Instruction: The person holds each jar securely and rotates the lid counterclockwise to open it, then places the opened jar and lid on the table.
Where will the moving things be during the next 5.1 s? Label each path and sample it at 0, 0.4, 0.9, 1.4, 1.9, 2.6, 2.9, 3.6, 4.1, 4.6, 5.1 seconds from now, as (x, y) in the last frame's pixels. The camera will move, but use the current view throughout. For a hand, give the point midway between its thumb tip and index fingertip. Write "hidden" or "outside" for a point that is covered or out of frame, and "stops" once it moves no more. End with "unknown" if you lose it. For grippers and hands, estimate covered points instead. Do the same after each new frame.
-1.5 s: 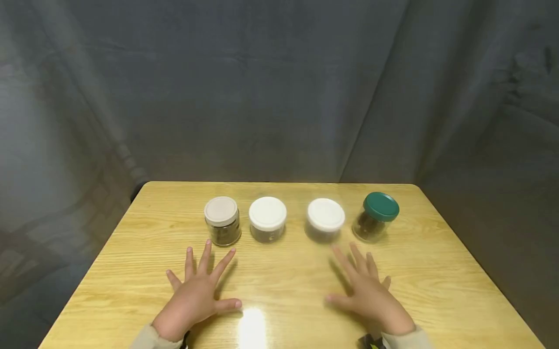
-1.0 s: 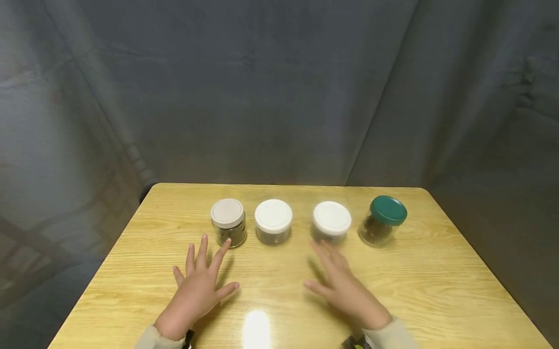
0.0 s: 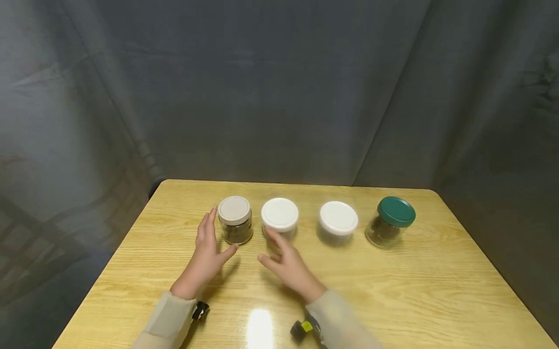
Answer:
small glass jar with dark contents: (237, 229) (237, 229) (237, 229) (237, 236) (242, 247) (248, 258) (251, 263) stops
beige jar lid: (234, 209) (234, 209) (235, 210) (235, 215) (240, 227) (247, 237) (250, 241) stops
left hand: (226, 228) (226, 222) (228, 222) (229, 228) (234, 237) (239, 249) (240, 252) (243, 240) stops
right hand: (264, 243) (254, 238) (249, 232) (250, 238) (254, 247) (259, 254) (260, 257) stops

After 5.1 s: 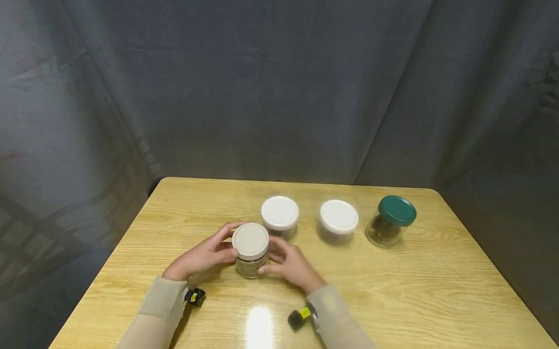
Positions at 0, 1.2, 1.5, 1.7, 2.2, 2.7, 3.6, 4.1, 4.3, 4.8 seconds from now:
left hand: (245, 239) (246, 240) (246, 240) (244, 239) (245, 240) (246, 237) (246, 237) (249, 246) (254, 253) (252, 255)

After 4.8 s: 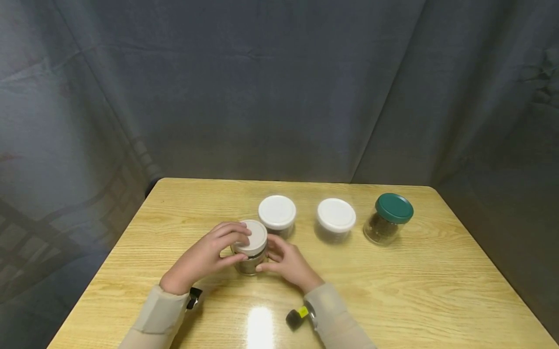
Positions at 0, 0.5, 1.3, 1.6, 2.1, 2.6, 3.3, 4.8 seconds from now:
small glass jar with dark contents: (250, 260) (250, 259) (248, 256) (246, 251) (240, 239) (236, 230) (233, 221) (232, 219)
beige jar lid: (249, 237) (248, 235) (243, 229) (229, 220) (206, 216) (197, 234) (214, 255) (228, 256)
left hand: (249, 254) (245, 254) (241, 238) (227, 225) (203, 216) (198, 224) (216, 243) (219, 256)
right hand: (260, 253) (260, 254) (257, 254) (256, 254) (248, 242) (245, 231) (241, 225) (241, 221)

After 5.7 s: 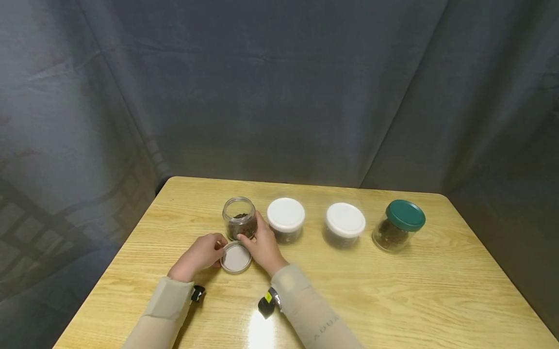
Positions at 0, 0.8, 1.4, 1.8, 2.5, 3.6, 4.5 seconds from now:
left hand: (227, 254) (226, 250) (231, 244) (253, 239) (274, 227) (276, 222) (280, 229)
right hand: (250, 223) (253, 226) (277, 236) (301, 231) (305, 225) (298, 229) (301, 238)

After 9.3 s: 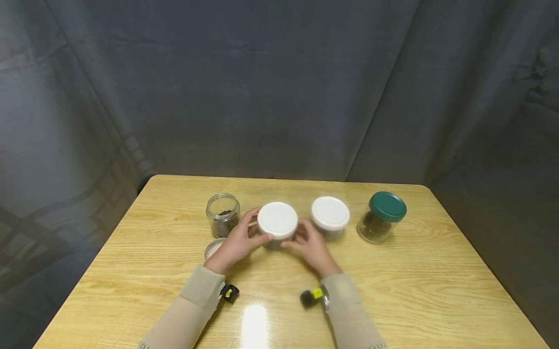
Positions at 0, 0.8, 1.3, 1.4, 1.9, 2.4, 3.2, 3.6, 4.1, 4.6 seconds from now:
left hand: (270, 223) (267, 225) (270, 224) (269, 225) (269, 223) (270, 223) (283, 237) stops

